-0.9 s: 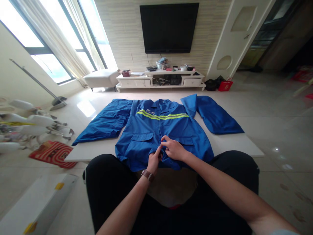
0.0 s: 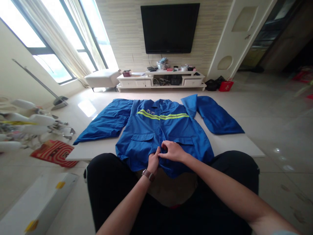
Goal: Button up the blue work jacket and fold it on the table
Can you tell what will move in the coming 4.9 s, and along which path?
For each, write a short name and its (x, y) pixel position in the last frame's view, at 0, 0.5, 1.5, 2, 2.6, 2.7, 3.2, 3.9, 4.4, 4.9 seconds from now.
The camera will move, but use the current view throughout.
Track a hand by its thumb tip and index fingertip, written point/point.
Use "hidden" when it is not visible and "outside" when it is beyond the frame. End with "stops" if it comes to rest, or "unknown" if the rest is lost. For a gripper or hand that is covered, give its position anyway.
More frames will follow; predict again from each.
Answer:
left hand: (160, 147)/(162, 153) (162, 148)/(161, 157) (161, 147)/(159, 156) (161, 146)/(161, 152) (161, 147)/(159, 158) (161, 147)/(159, 157) (162, 148)/(160, 158) (162, 148)/(160, 158) (166, 159)/(164, 157) (147, 172)/(153, 152)
right hand: (159, 154)/(163, 149) (163, 152)/(163, 152) (163, 150)/(162, 151) (164, 148)/(161, 146) (164, 147)/(161, 147) (164, 147)/(161, 147) (164, 149)/(164, 149) (164, 149)/(163, 149) (169, 140)/(169, 141) (174, 135)/(174, 137)

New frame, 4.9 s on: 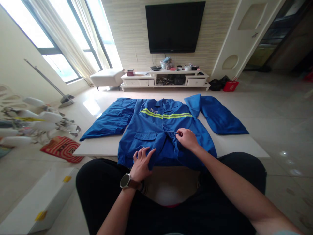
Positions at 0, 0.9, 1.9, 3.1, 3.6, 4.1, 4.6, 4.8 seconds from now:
blue work jacket with reflective stripes: (164, 131) (168, 134) (168, 139) stops
left hand: (149, 169)/(155, 150) (158, 177)/(158, 178) (166, 178)/(163, 179) (170, 151)/(168, 151) (169, 145)/(169, 143) (168, 146)/(170, 146) stops
right hand: (177, 134)/(177, 136) (176, 161)/(175, 162) (174, 158)/(171, 158) (174, 146)/(172, 146) (174, 143)/(173, 144) (172, 142)/(171, 141) (172, 143)/(171, 144) (171, 145)/(171, 145)

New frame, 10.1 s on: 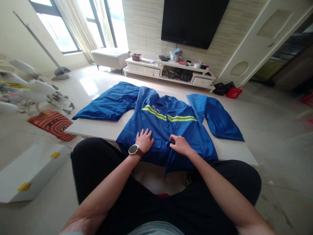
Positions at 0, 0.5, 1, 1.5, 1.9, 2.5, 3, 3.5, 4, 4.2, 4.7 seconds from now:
blue work jacket with reflective stripes: (167, 131) (166, 135) (166, 135) (167, 137) (167, 137) (167, 139) stops
left hand: (154, 138)/(153, 131) (156, 139)/(153, 140) (161, 142)/(163, 137) (159, 139)/(158, 142) (165, 144)/(167, 140) (169, 144)/(167, 141) (166, 144)/(166, 142) stops
right hand: (172, 144)/(170, 142) (166, 152)/(169, 153) (170, 142)/(169, 137) (178, 139)/(176, 139) (170, 142)/(174, 140) (172, 143)/(171, 143) (171, 145)/(170, 145) (172, 142)/(169, 141) stops

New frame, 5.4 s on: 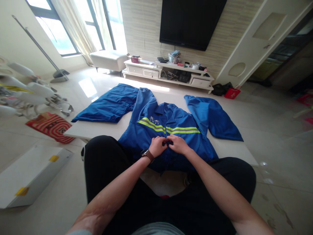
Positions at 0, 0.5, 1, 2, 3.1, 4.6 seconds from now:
blue work jacket with reflective stripes: (166, 140) (166, 141) (167, 141) (167, 141) (167, 140) (168, 132)
left hand: (166, 145)/(167, 144) (166, 145)/(168, 144) (166, 145)/(167, 144) (166, 145)/(167, 144) (166, 146)/(167, 144) (167, 129)/(170, 130)
right hand: (170, 144)/(167, 142) (170, 145)/(168, 143) (170, 144)/(169, 142) (170, 144)/(168, 143) (178, 136)/(179, 138) (173, 126)/(170, 129)

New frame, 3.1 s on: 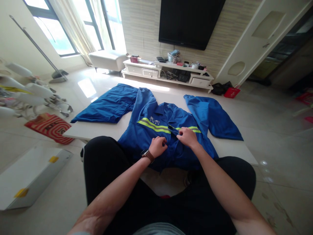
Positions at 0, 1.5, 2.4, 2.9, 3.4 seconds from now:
blue work jacket with reflective stripes: (167, 140) (168, 132) (169, 133) (168, 139) (167, 139)
left hand: (166, 145)/(167, 144) (167, 129)/(170, 130) (164, 125)/(165, 125) (144, 113)/(137, 108) (128, 111)/(125, 109)
right hand: (178, 136)/(179, 138) (173, 126)/(170, 128) (174, 123)/(173, 122) (200, 119)/(205, 118) (191, 120)/(189, 118)

